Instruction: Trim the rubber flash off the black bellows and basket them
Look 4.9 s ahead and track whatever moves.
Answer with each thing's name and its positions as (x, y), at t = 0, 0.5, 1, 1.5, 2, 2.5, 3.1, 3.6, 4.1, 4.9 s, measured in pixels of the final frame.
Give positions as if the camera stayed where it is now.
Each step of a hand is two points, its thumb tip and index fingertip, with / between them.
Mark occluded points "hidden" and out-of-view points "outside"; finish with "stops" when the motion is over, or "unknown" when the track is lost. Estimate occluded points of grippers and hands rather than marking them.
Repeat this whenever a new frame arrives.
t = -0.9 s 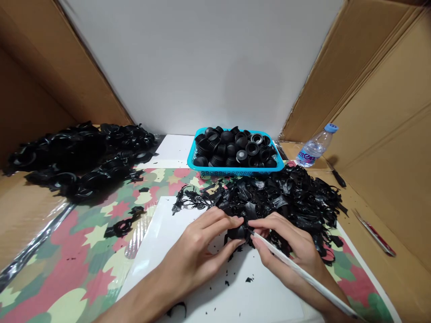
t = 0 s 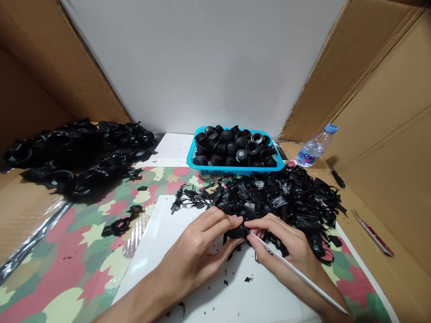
long white trimming tool: (300, 273) (293, 266) (308, 265) (306, 273) (305, 271) (308, 261) (301, 274) (298, 269) (300, 268) (316, 261)
left hand: (233, 234)/(245, 226) (238, 234)/(246, 224) (234, 233)/(242, 226) (234, 236)/(244, 227) (235, 237)/(244, 225) (239, 240)/(247, 230) (234, 235)/(241, 227) stops
right hand: (254, 236)/(245, 232) (266, 218)/(257, 213) (267, 226)/(263, 216) (254, 242)/(246, 226) (254, 238)/(247, 237) (273, 213)/(263, 205) (253, 240)/(245, 224) (251, 238)/(242, 227) (253, 234)/(244, 229) (267, 221)/(258, 210)

